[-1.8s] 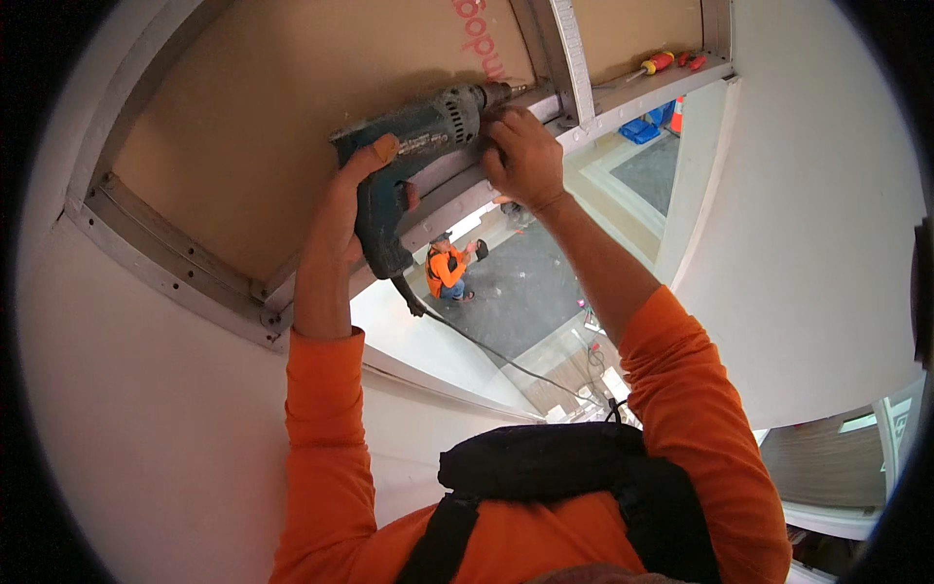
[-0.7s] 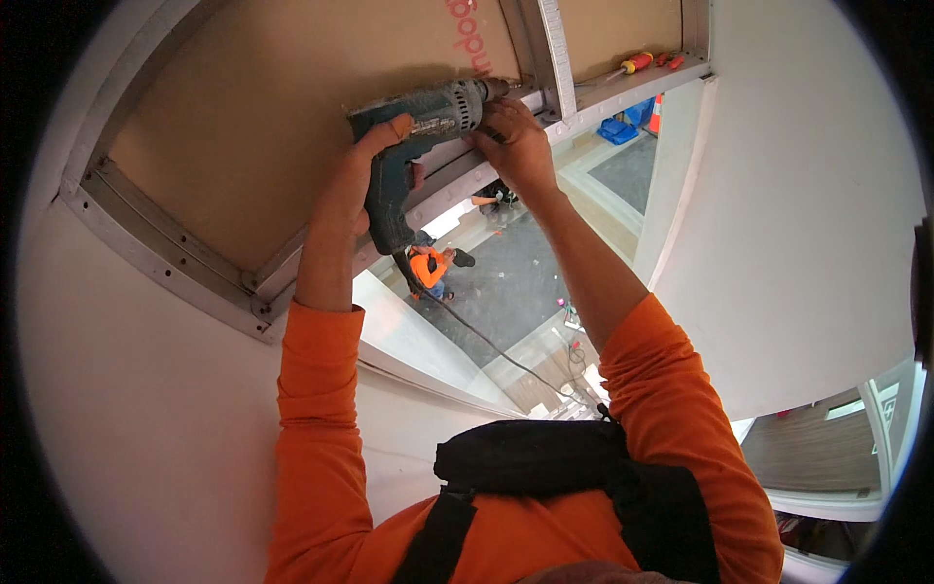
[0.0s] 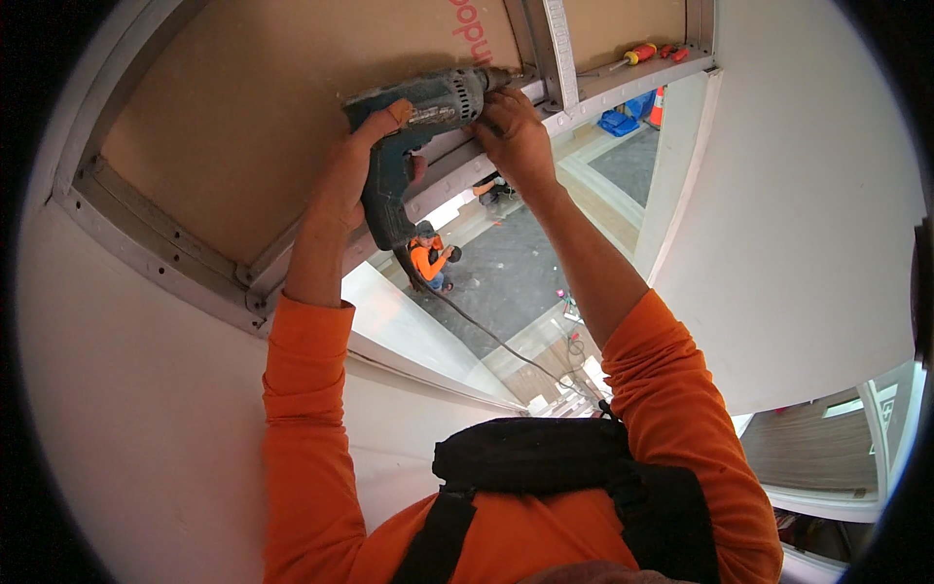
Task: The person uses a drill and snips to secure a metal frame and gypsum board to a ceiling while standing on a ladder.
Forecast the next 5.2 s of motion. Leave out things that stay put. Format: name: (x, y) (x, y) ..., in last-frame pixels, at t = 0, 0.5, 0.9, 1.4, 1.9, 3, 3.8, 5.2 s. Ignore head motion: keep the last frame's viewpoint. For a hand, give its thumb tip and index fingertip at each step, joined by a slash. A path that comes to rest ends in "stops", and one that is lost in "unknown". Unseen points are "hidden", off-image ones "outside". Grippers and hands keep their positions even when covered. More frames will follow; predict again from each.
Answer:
corded electric drill: (410, 118) (408, 105) (414, 107) (432, 101) (480, 161) (596, 356) (520, 386) (526, 390)
left hand: (404, 110)/(415, 129) (398, 95)/(404, 114) (407, 98)/(411, 118) (441, 92)/(432, 109) (504, 189)/(479, 172) (449, 207)/(410, 170) (515, 352)/(536, 358) (520, 354)/(543, 370)
right hand: (471, 126)/(478, 114) (477, 134)/(481, 118) (478, 136)/(482, 117) (479, 139)/(484, 122) (534, 231)/(543, 145) (603, 390)/(606, 379) (701, 467)/(703, 463) (642, 507)/(643, 510)

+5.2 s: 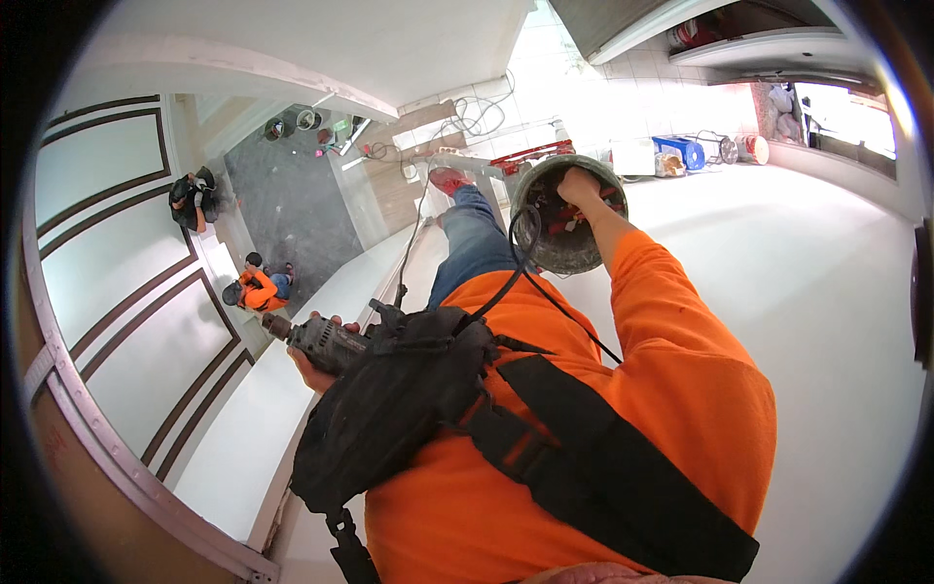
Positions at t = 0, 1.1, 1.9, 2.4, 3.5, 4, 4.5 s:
corded electric drill: (330, 345) (341, 341) (335, 323) (244, 382) (201, 449) (194, 456) (199, 463)
left hand: (285, 352)/(314, 314) (296, 344)/(324, 309) (300, 308)/(314, 287) (224, 389)/(222, 367) (211, 552)/(200, 539) (212, 562)/(200, 547) (213, 554)/(200, 538)
right hand: (563, 185)/(568, 183) (566, 205)/(562, 195) (301, 292)/(269, 292) (308, 354)/(243, 368) (210, 453)/(181, 412) (202, 469)/(171, 417) (207, 477)/(178, 425)

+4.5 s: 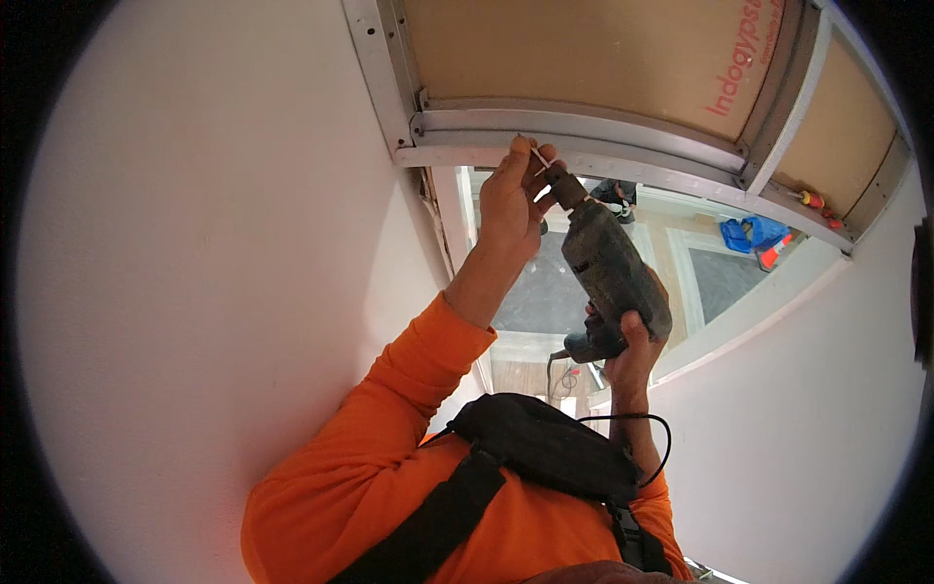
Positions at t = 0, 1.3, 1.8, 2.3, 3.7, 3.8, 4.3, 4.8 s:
corded electric drill: (611, 272) (578, 112) (573, 111) stops
small screw: (528, 145) (443, 84) (440, 88) (434, 93) stops
left hand: (516, 141)/(537, 146) (500, 145)/(492, 150) (498, 146)/(490, 151) (499, 146)/(491, 154) (436, 150)/(454, 128) (436, 154)/(451, 134) (436, 158)/(454, 136) (440, 157)/(448, 150)
right hand: (631, 311)/(634, 270) (617, 96)/(601, 111) (612, 97)/(595, 111) (604, 101)/(592, 113) (591, 101)/(584, 98) (592, 102)/(585, 97) stops

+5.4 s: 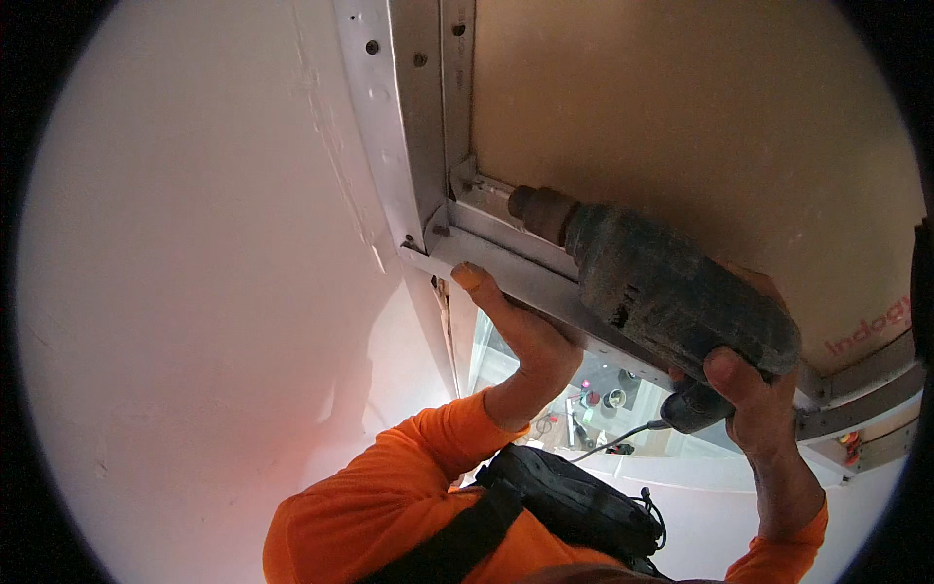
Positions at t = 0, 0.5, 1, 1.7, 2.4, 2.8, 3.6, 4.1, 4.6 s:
corded electric drill: (677, 298) (669, 289) (660, 283) (747, 463) outside outside outside outside outside
right hand: (716, 352)/(707, 278) (715, 343)/(704, 267) (695, 335)/(698, 255) (755, 522)/(771, 447) outside outside outside outside outside

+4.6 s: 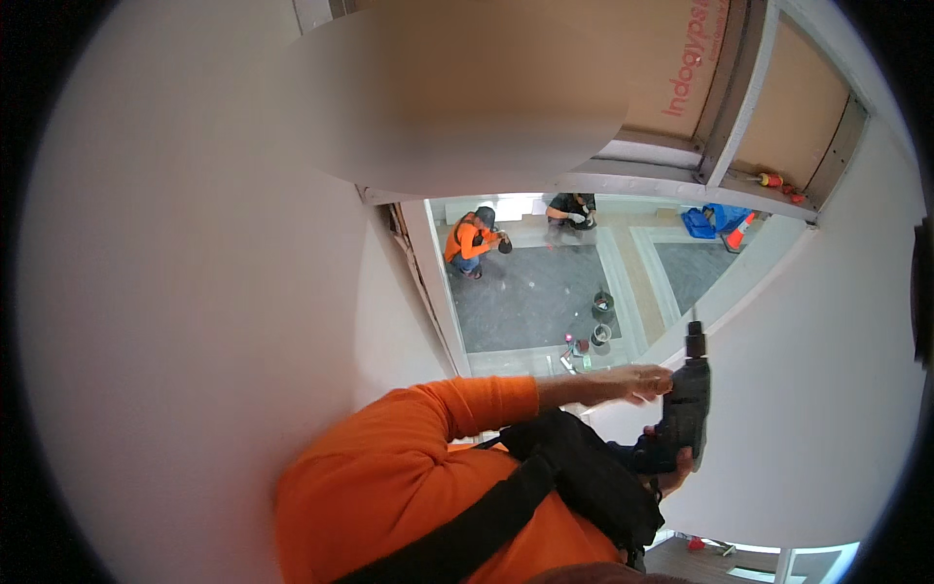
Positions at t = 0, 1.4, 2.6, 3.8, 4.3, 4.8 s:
corded electric drill: (683, 412) (531, 348) (535, 358) (569, 348) (561, 316) (564, 307)
long black screw: hidden hidden hidden (596, 173) (583, 146) (616, 177)
left hand: (663, 376)/(666, 374) (547, 289)/(559, 322) (548, 293)/(566, 330) (563, 282)/(588, 294) (545, 253)/(573, 259) (548, 245)/(579, 239)
right hand: (686, 446)/(677, 421) (542, 553)/(541, 552) (584, 546)/(583, 542) (605, 160)/(605, 147) (596, 126)/(595, 113) (621, 159)/(621, 148)

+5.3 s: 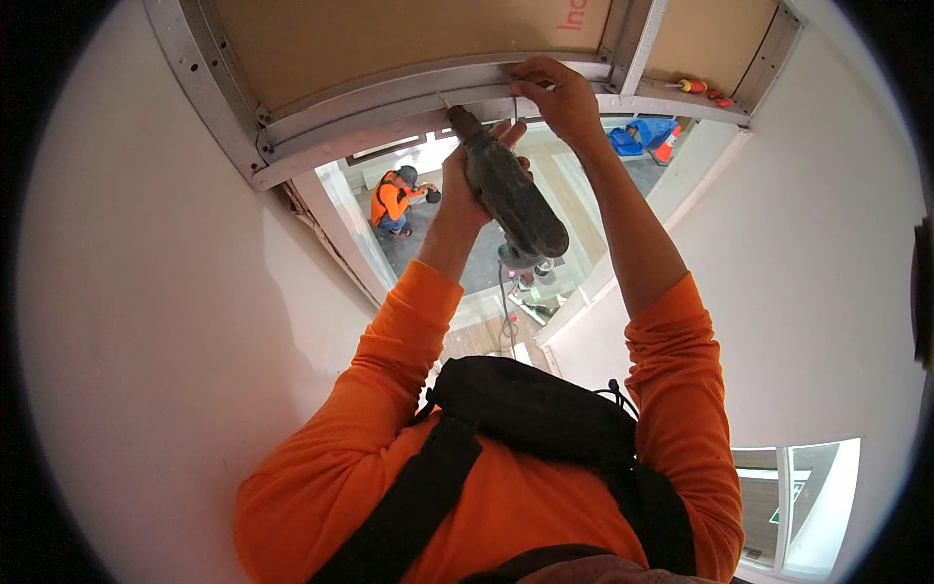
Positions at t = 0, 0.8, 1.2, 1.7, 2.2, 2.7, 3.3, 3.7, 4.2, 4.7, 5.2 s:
corded electric drill: (511, 197) (545, 258) (562, 214) (628, 219) (586, 80) (626, 59) (627, 58) (631, 55) outside outside outside
long black screw: (515, 108) hidden hidden hidden (374, 95) (423, 74) (430, 70) (423, 67) (451, 35) (383, 39) (287, 77)
left hand: (472, 138)/(506, 121) (526, 187)/(559, 188) (513, 143)/(549, 148) (477, 123)/(498, 133) (374, 105)/(373, 90) (407, 87)/(414, 74) (412, 81)/(417, 70) (413, 79)/(420, 67) (432, 48)/(441, 41) (373, 47)/(382, 40) (285, 87)/(289, 78)
right hand: (514, 88)/(517, 75) (561, 176)/(563, 163) (610, 287)/(599, 246) (660, 277)/(636, 236) (655, 109)/(645, 90) (689, 78)/(668, 65) (690, 77)/(670, 59) (693, 73)/(675, 55) outside outside outside

